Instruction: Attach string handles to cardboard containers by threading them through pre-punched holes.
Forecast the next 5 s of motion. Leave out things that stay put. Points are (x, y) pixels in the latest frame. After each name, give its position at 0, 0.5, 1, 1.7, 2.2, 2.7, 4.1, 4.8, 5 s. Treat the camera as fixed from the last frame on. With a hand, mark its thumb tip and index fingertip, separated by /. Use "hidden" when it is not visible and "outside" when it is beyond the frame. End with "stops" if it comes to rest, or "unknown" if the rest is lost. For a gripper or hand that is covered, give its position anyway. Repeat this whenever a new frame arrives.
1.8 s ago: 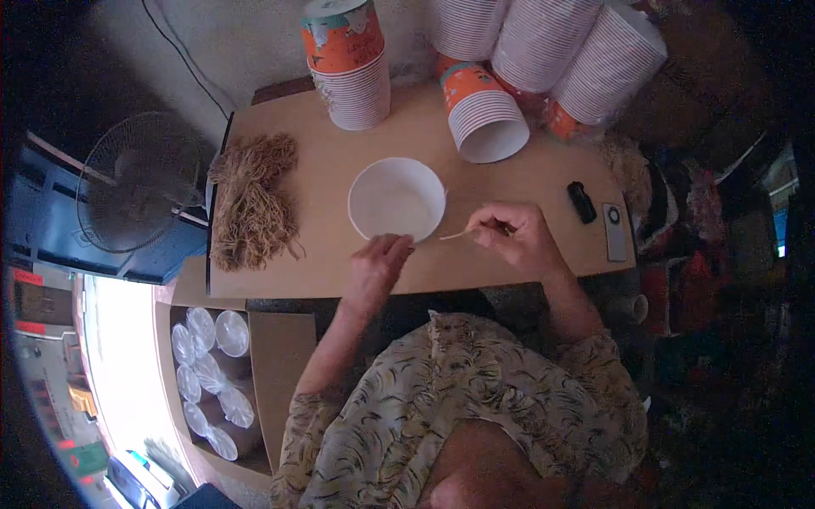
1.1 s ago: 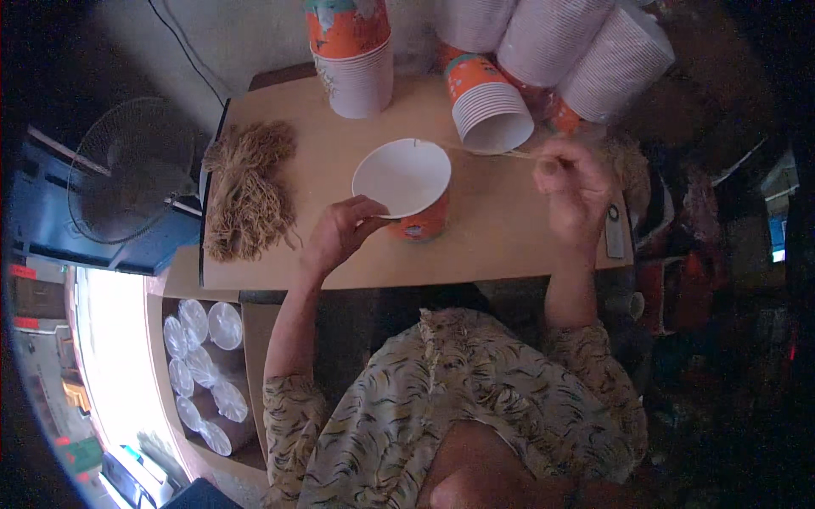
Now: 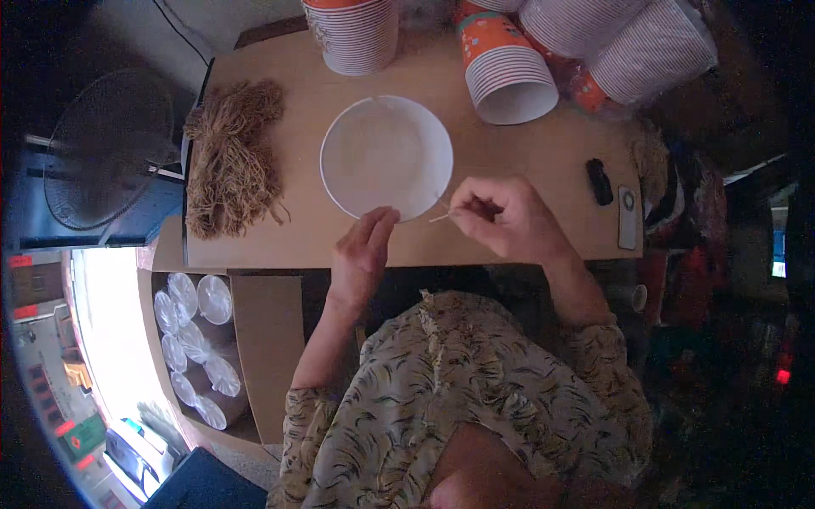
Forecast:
orange paper tub with white interior: (386, 159) (395, 169) (365, 179) (355, 181) (356, 180) (358, 181) (340, 182) (357, 194) (359, 194)
piece of brown twine: (442, 207) (414, 187) (370, 181) (362, 181) (369, 179) (371, 174) (355, 172) (343, 174) (347, 172)
left hand: (381, 234)/(394, 215) (395, 244)/(405, 222) (386, 237)/(383, 229) (381, 240)/(378, 228) (382, 239)/(382, 233) (381, 242)/(386, 227) (378, 230)/(380, 222) (358, 187)/(341, 151) (364, 191)/(350, 153)
right hand: (459, 217)/(465, 219) (434, 212)/(442, 216) (413, 207)/(421, 210) (402, 216)/(413, 214) (401, 214)/(409, 213) (405, 215)/(412, 208) (399, 206)/(409, 204) (380, 194)/(381, 173) (384, 186)/(385, 169)

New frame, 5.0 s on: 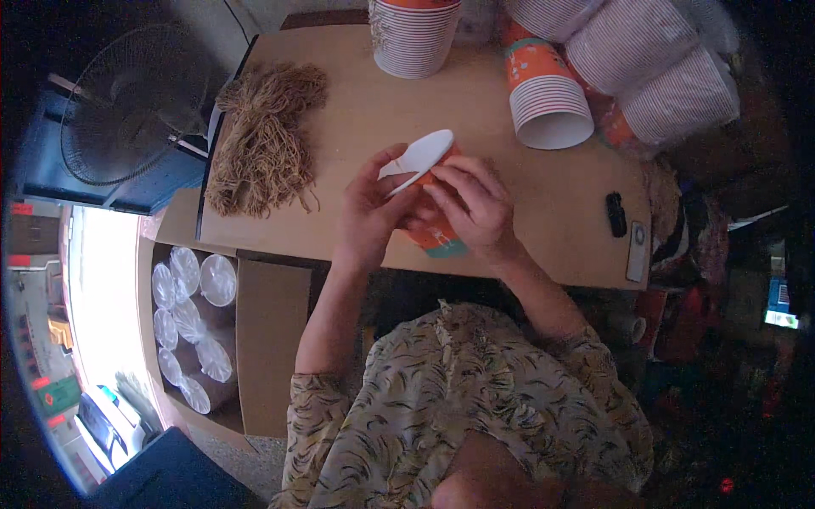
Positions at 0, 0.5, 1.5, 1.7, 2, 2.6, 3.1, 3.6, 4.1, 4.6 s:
orange paper tub with white interior: (425, 188) (397, 165) (411, 190) stops
piece of brown twine: (400, 167) (436, 183) (414, 196) (411, 192) (418, 194) (415, 189) (411, 178) (411, 181) (427, 184) (431, 182)
left hand: (414, 188)/(402, 150) (418, 195)/(414, 171) (397, 224)/(396, 220) (401, 213)/(394, 210) (405, 221)/(375, 212) (397, 209)/(369, 204) (389, 199)/(385, 193) (416, 178)/(415, 185) (409, 183)/(423, 198) (412, 193)/(418, 203)
right hand: (433, 187)/(439, 171) (446, 185)/(452, 178) (424, 189)/(425, 187) (425, 180)/(421, 178) (432, 169)/(431, 166) (430, 171)/(430, 167) (430, 162)/(429, 157) (424, 171)/(422, 168) (437, 164)/(438, 167) (443, 169)/(431, 177)

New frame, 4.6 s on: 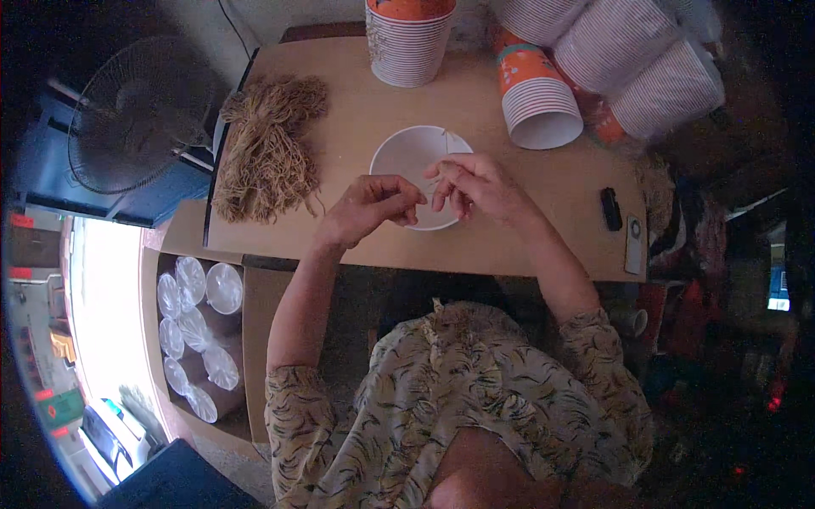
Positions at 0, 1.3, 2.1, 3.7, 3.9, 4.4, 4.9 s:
right hand: (442, 170)/(431, 177) (424, 181)/(423, 185) (424, 190)/(429, 199) (434, 201)/(435, 199) stops

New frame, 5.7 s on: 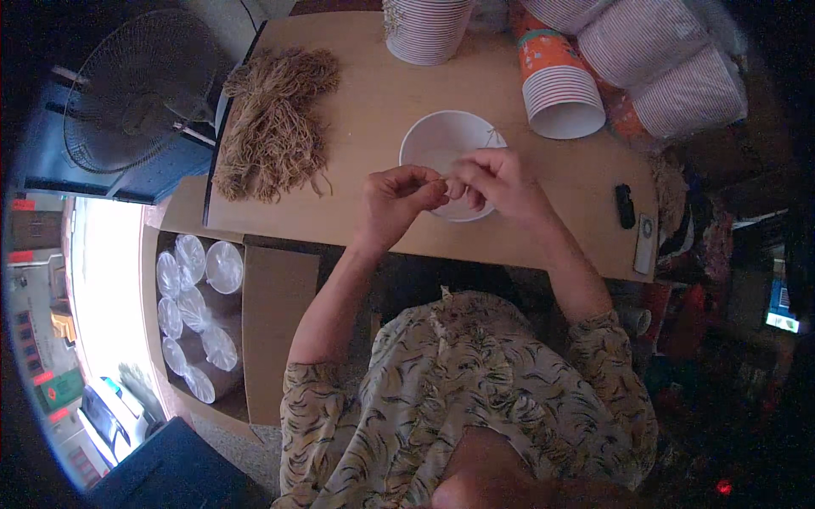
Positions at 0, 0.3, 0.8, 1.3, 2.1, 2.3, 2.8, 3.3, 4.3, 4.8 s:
piece of brown twine: (450, 178) (448, 182) (452, 179) (454, 181) (453, 182) (454, 181) (458, 184) (455, 180) (456, 174) (465, 164)
left hand: (439, 184)/(439, 181) (438, 186)/(439, 184) (440, 186)/(436, 183) (441, 185)/(437, 182) (442, 188)/(440, 184) (446, 185)/(443, 177) (444, 186)/(441, 183) (445, 184)/(444, 175) (441, 182)/(441, 181) (452, 172)/(455, 174)
right hand: (458, 168)/(455, 177) (450, 168)/(445, 173) (453, 188)/(450, 184) (459, 176)/(458, 182) (458, 175)/(455, 182) (463, 171)/(458, 178) (461, 169)/(460, 181) (462, 173)/(459, 176) (465, 162)/(463, 169) (466, 159)/(465, 163)

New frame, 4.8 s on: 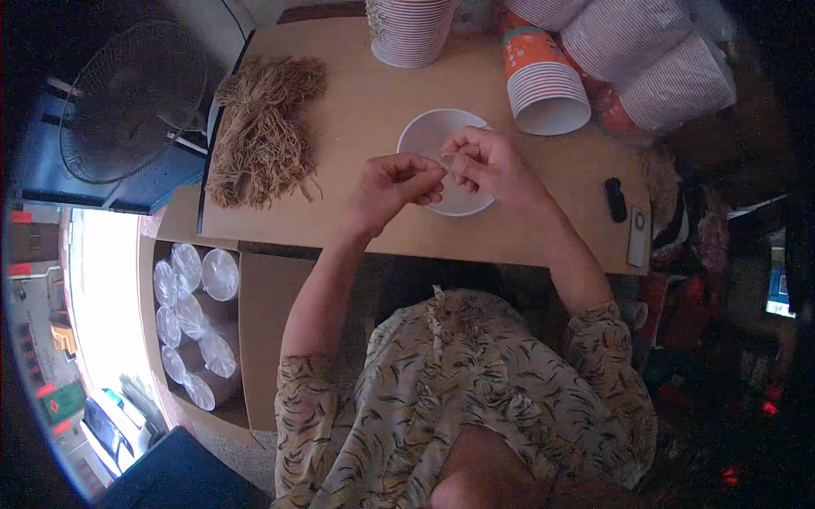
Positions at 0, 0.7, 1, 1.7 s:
orange paper tub with white interior: (450, 162) (452, 171) (458, 166) (480, 85)
piece of brown twine: (448, 163) (484, 156) (493, 149) hidden
left hand: (436, 171)/(439, 173) (421, 203)/(422, 197) (439, 209)/(442, 190) (400, 112)/(403, 111)
right hand: (450, 158)/(449, 162) (506, 149)/(500, 154) (510, 141)/(503, 148) (514, 154)/(549, 61)

